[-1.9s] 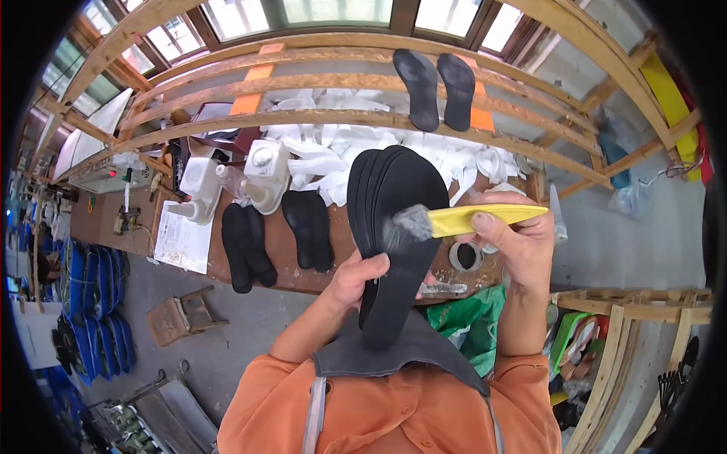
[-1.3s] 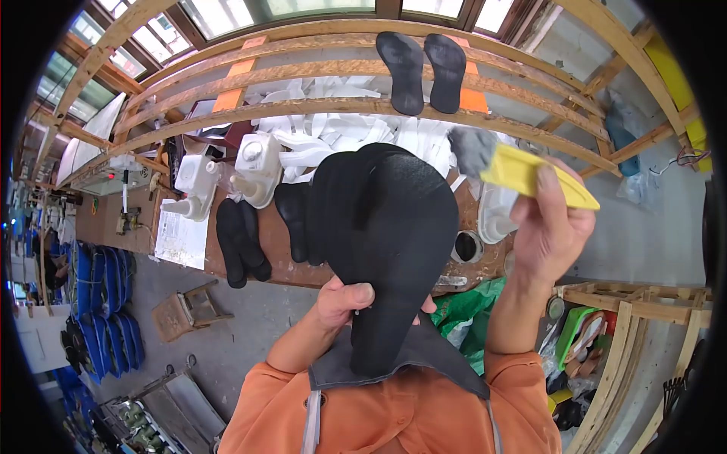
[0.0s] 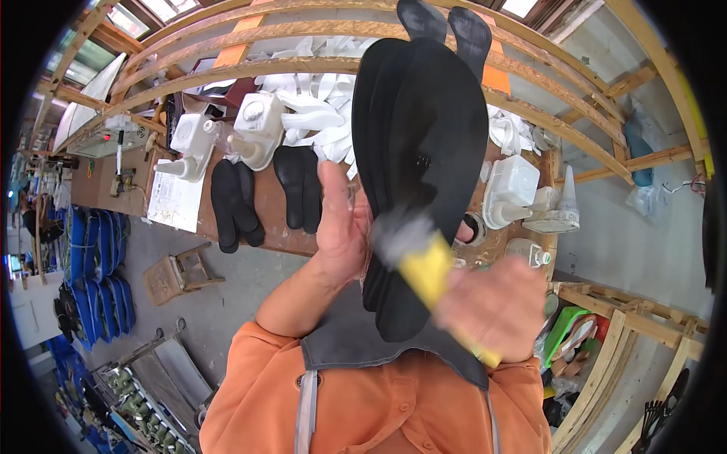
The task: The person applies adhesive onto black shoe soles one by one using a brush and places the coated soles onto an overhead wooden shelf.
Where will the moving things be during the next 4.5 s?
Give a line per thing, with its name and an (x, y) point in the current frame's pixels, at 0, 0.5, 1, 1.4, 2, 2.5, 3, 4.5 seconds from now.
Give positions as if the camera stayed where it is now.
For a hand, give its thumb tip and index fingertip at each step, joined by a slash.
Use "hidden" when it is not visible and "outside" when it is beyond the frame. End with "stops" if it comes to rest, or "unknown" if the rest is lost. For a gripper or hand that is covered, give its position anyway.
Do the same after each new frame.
yellow-handled glue brush: (432, 278) (434, 318) (418, 375) (467, 357) (514, 238) (590, 196) (610, 73) (472, 142)
stack of black soles with pink backing sole: (398, 187) (383, 174) (351, 173) (357, 181) (335, 191) (335, 216) (332, 237) (371, 216)
black shoe sole: (429, 187) (415, 172) (383, 166) (374, 174) (360, 188) (361, 213) (366, 232) (353, 38)
left hand: (299, 170)/(417, 136) (364, 146)/(435, 142) (304, 107)/(384, 85) (297, 109)/(401, 92) (268, 161)/(329, 106) (260, 217)/(319, 167) (280, 241)/(374, 215) (359, 249)/(400, 196)
right hand: (458, 295)/(462, 291) (426, 358)/(415, 364) (430, 369)/(416, 372) (464, 359)/(457, 360) (535, 245)/(543, 214) (576, 248)/(579, 216) (591, 124)/(579, 92) (501, 138)/(498, 117)

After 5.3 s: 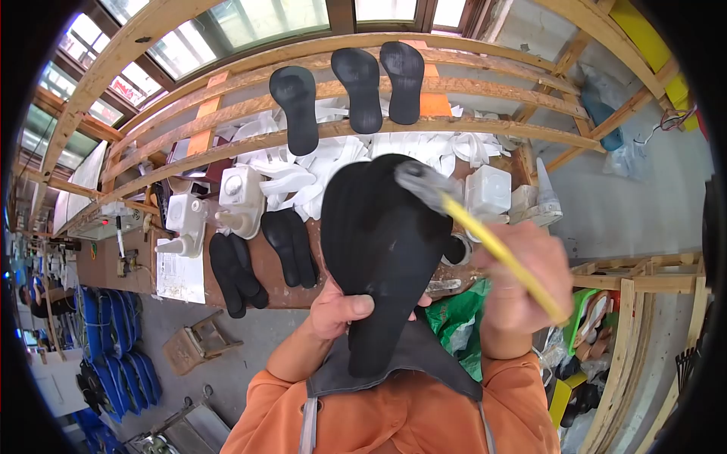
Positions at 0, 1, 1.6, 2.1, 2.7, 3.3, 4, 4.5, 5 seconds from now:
yellow-handled glue brush: (475, 233) (405, 333) (436, 379) (472, 371) (472, 382) (455, 285) (423, 177) (373, 149) (335, 256)
stack of black soles with pink backing sole: (373, 261) (363, 246) (379, 262) (390, 269) (347, 279) (338, 266) (309, 256) (320, 249) (316, 234)
black shoe sole: (393, 267) (390, 232) (395, 240) (397, 245) (358, 251) (349, 257) (323, 259) (345, 259) (346, 234)
left hand: (365, 309)/(395, 241) (309, 234)/(385, 199) (320, 222)/(397, 187) (324, 218)/(408, 175) (255, 246)/(351, 188) (284, 251)/(328, 202) (256, 250)/(301, 216) (269, 262)/(340, 231) (231, 241)/(314, 198)
right hand: (475, 266)/(488, 249) (430, 335)/(421, 335) (461, 389)/(454, 396) (478, 381)/(473, 391) (485, 391)/(483, 393) (471, 272)/(465, 254) (466, 110)/(451, 108) (403, 87)/(395, 80) (347, 282)/(333, 279)

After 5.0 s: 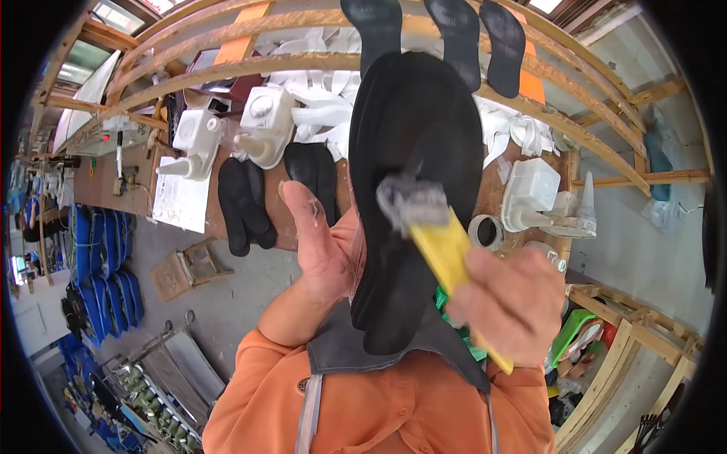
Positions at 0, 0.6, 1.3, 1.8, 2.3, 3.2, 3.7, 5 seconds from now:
yellow-handled glue brush: (443, 255) (516, 288) (562, 276) (532, 247) (502, 234) (515, 249) (514, 249) (601, 334)
stack of black soles with pink backing sole: (398, 204) (331, 192) (215, 28) (277, 245) (365, 260) (435, 250) (463, 258) (520, 308)
black shoe sole: (418, 204) (368, 193) (313, 22) stops
black shoe sole: hidden hidden hidden (278, 242) (366, 258) (437, 248) (466, 256) (525, 307)
left hand: (272, 191)/(398, 153) (294, 154)/(369, 137) outside/(224, 9) (258, 229)/(293, 220) (339, 247)/(380, 233) (430, 225)/(457, 230) (467, 246)/(474, 215) (489, 356)/(523, 306)
right hand: (448, 292)/(439, 290) (502, 322)/(507, 309) (564, 282)/(569, 268) (532, 246)/(532, 245) (502, 235)/(505, 234) (518, 251)/(519, 245) (515, 252)/(513, 251) (607, 351)/(611, 341)

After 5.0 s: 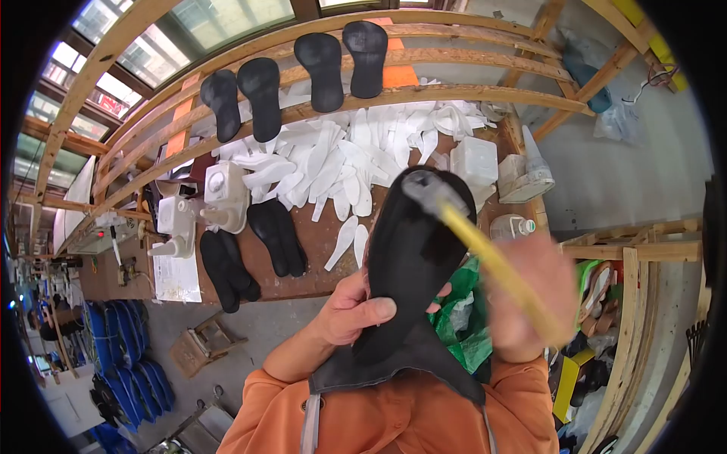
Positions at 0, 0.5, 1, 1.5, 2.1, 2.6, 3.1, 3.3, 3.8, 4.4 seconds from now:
yellow-handled glue brush: (477, 247) (425, 277) (418, 360) (409, 381) (422, 363) (445, 398) (534, 204) (532, 203) (604, 100) (602, 186)
stack of black soles with pink backing sole: (407, 263) (388, 244) (376, 234) (355, 250) (323, 256) (288, 250) (334, 254) (352, 265) (399, 263) (421, 43)
black shoe sole: (413, 261) (416, 237) (411, 210) (391, 209) (355, 209) (325, 208) (342, 228) (348, 240) (378, 245) (449, 58)
left hand: (387, 317)/(416, 262) (277, 248)/(361, 195) (302, 227)/(386, 174) (323, 224)/(359, 180) (269, 218)/(327, 174) (238, 228)/(290, 166) (272, 260)/(324, 196) (281, 280)/(346, 213) (365, 289)/(395, 214) (411, 41)/(409, 28)
right hand: (504, 264)/(502, 250) (436, 310)/(438, 302) (433, 366)/(423, 369) (430, 392)/(419, 399) (449, 390)/(441, 399) (458, 396)/(454, 395) (563, 211)/(562, 189) (567, 195)/(556, 164) (629, 97)/(607, 79) (615, 188)/(609, 177)

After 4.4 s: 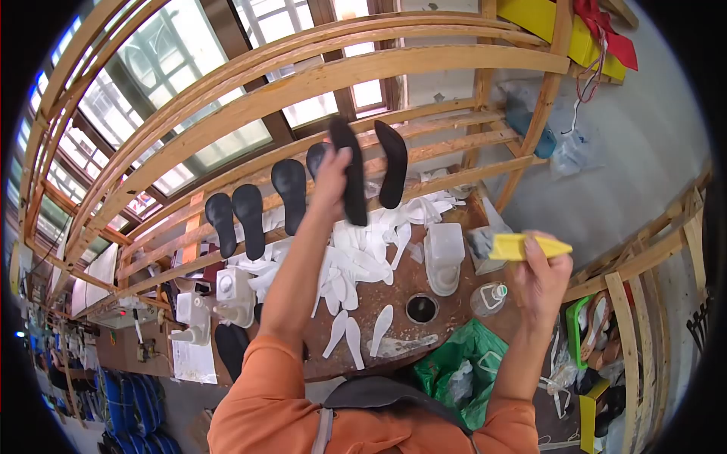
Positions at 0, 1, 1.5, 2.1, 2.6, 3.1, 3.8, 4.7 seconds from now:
yellow-handled glue brush: (517, 246) (395, 264) (336, 323) (289, 349) (290, 372) (300, 408) (302, 395) (303, 338)
stack of black soles with pink backing sole: (350, 170) (349, 319) (364, 316) (329, 312) (310, 317) (306, 321) (295, 321) (285, 329)
black shoe sole: hidden (363, 320) (381, 315) (354, 307) (336, 308) (328, 310) (310, 313) (295, 326)
left hand: (339, 173)/(341, 157) (336, 348)/(350, 298) (350, 346)/(369, 303) (264, 304)/(314, 266) (258, 300)/(303, 261) (272, 294)/(290, 266) (258, 292)/(267, 260) (239, 340)/(254, 304)
right hand: (529, 243)/(525, 234) (436, 275)/(435, 259) (385, 337)/(383, 336) (358, 352)/(348, 349) (357, 401)/(347, 401) (367, 424)/(359, 427) (380, 412)/(372, 410) (350, 311)/(347, 298)

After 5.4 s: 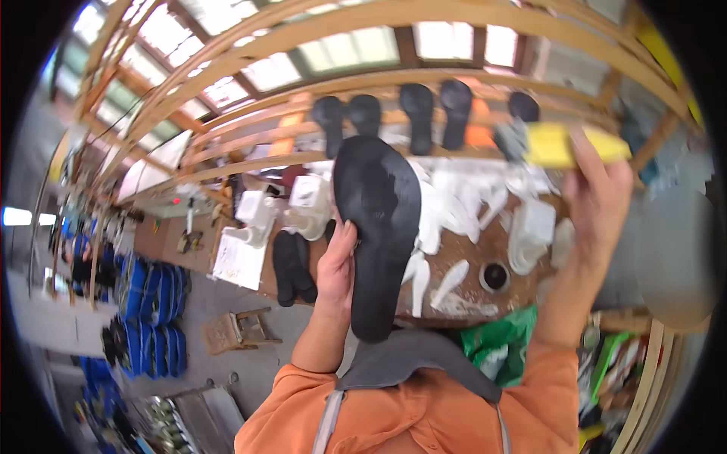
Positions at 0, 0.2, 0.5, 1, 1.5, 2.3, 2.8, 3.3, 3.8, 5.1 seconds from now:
yellow-handled glue brush: (559, 145) (542, 190) (512, 230) (526, 297) (517, 295) stops
stack of black soles with pink backing sole: (375, 236) (300, 192) (261, 120) (287, 269) (286, 285) (324, 272) (333, 269) (354, 261) (346, 258) (396, 317)
black shoe sole: (379, 236) (306, 191) (292, 132) stops
pile of black soles: (347, 253) (347, 253) (347, 253) (347, 253) (347, 253) (347, 252) (328, 265) (352, 261) (342, 260) (400, 317)
left hand: (338, 226)/(360, 204) (279, 165)/(282, 149) (246, 123)/(255, 119) (266, 256)/(292, 251) (264, 275)/(294, 272) (324, 261)/(336, 265) (320, 268)/(330, 272) (337, 272)/(332, 245) (333, 271)/(323, 249) (390, 300)/(414, 302)
right hand: (575, 142)/(567, 138) (551, 182)/(546, 176) (509, 222)/(509, 219) (533, 298)/(530, 305) (484, 296)/(487, 305) (355, 257)/(368, 258) (333, 277)/(348, 271) (374, 265)/(376, 238) (361, 257)/(364, 243) (517, 293)/(523, 302)

